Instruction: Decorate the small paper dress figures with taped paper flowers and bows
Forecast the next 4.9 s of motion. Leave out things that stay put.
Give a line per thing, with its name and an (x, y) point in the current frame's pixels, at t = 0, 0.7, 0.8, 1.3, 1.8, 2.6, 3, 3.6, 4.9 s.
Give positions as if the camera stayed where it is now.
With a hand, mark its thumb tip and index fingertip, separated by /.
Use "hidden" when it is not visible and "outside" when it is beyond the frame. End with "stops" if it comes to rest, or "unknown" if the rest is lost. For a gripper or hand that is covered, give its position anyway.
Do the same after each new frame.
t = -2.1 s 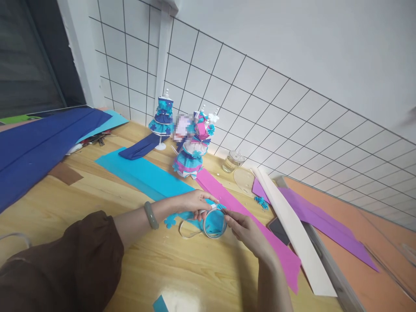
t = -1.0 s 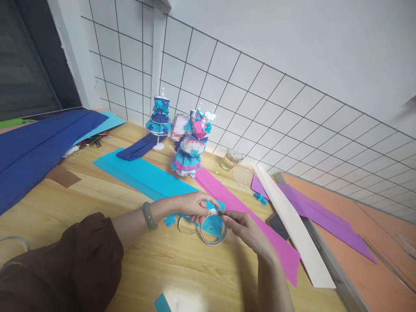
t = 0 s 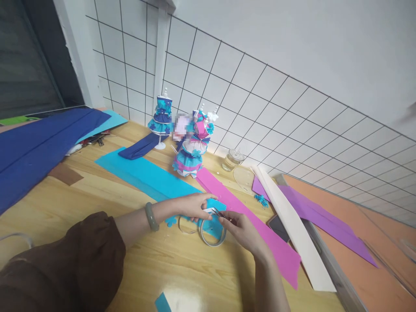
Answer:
roll of white double-sided tape: (212, 230) (212, 244) (211, 244) (209, 241) stops
yellow and black snips: (221, 216) (231, 217) (231, 220) hidden hidden hidden hidden hidden hidden
left hand: (212, 220)/(218, 198) (212, 232)/(219, 202) (214, 232)/(220, 206) (212, 205)/(219, 204) (210, 207)/(216, 209) (195, 169)/(197, 163) (183, 151)/(184, 145) (199, 139)/(193, 118) (196, 137)/(198, 114)
right hand: (219, 217)/(217, 224) (228, 217)/(230, 225) (227, 220)/(230, 226) (227, 207)/(226, 204) (220, 202)/(216, 206) (222, 205)/(219, 204) (222, 203)/(217, 206) (220, 203)/(215, 206) (206, 144)/(207, 140)

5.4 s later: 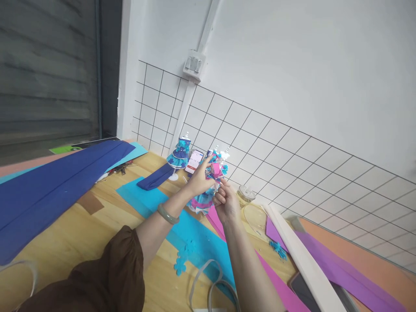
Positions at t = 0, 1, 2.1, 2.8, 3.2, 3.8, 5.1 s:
right hand: (221, 185)/(222, 180) (218, 184)/(219, 176) (221, 189)/(221, 180) (219, 182)/(221, 177) (222, 187)/(222, 182) (218, 186)/(219, 176) (198, 233)/(201, 235)

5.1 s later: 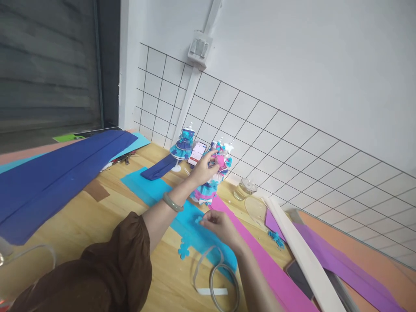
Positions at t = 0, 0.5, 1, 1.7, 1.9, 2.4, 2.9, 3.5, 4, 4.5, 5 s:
small blue paper flower: (199, 220) (224, 173) (224, 172) (224, 171) (225, 172) (224, 171) (224, 172) (225, 171) hidden hidden hidden
right hand: (201, 221)/(204, 223) (224, 174)/(226, 174) (224, 171)/(227, 172) (224, 169)/(232, 174) (224, 169)/(232, 174) (226, 171)/(233, 175) (225, 171)/(231, 174) (225, 170)/(230, 173) (233, 171)/(236, 174) (233, 168)/(237, 169) (236, 169)/(238, 170)

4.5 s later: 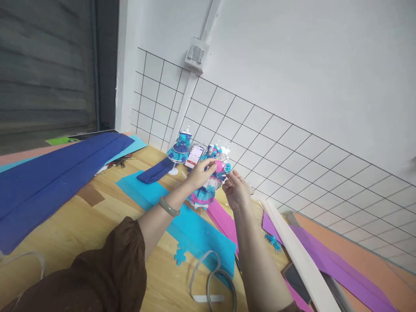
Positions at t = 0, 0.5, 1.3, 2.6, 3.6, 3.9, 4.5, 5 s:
left hand: (218, 166)/(220, 161) (218, 166)/(221, 161) (218, 166)/(221, 161) (217, 166)/(221, 161) (213, 162)/(219, 159) (213, 162)/(219, 160) (201, 153)/(207, 152) (187, 180)/(191, 177)
right hand: (229, 172)/(233, 172) (233, 173)/(234, 174) (235, 170)/(232, 174) (233, 172)/(229, 170) (232, 179)/(231, 174) (236, 164)/(235, 162) (228, 161)/(227, 162) (228, 159)/(225, 159)

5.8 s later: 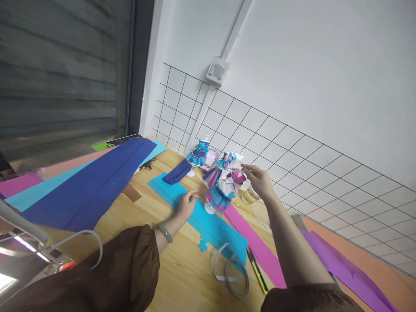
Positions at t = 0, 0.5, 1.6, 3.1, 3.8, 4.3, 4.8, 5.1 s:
small blue paper flower: (206, 236) (206, 236) (206, 236) (206, 236) (207, 236) (211, 226) (213, 220) hidden
left hand: (198, 193)/(199, 192) (199, 193)/(199, 193) (198, 194)/(198, 195) (198, 195)/(198, 195) (198, 195)/(198, 195) (202, 199)/(202, 197) (210, 218)/(212, 211) (202, 214)/(207, 209)
right hand: (244, 168)/(240, 167) (242, 169)/(239, 167) (241, 168)/(237, 164) (242, 190)/(240, 188) (211, 240)/(211, 246) (216, 230)/(214, 237) (222, 224)/(218, 226) (245, 238)/(242, 237)

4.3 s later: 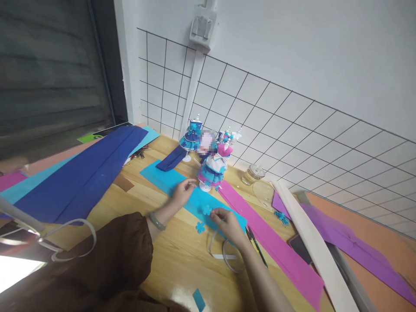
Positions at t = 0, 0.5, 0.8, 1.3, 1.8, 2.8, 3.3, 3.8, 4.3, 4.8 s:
roll of white double-sided tape: (234, 255) (234, 255) (234, 255) (234, 253) (226, 254) (234, 242) (230, 244) (228, 244) (227, 240) (229, 239)
left hand: (197, 183)/(197, 182) (205, 202)/(209, 195) (198, 198)/(204, 193) (198, 193)/(201, 185) (227, 231)/(223, 251) (224, 244)/(225, 241) (223, 245)/(222, 239) (225, 244)/(224, 236) (225, 240)/(223, 231) (224, 239)/(223, 228)
right hand: (212, 214)/(210, 220) (217, 208)/(214, 209) (243, 219)/(240, 217) (232, 231)/(229, 230) (224, 248)/(222, 242) (225, 243)/(222, 239) (225, 237)/(222, 240) (226, 233)/(222, 238) (228, 235)/(225, 224) (256, 251)/(251, 247)

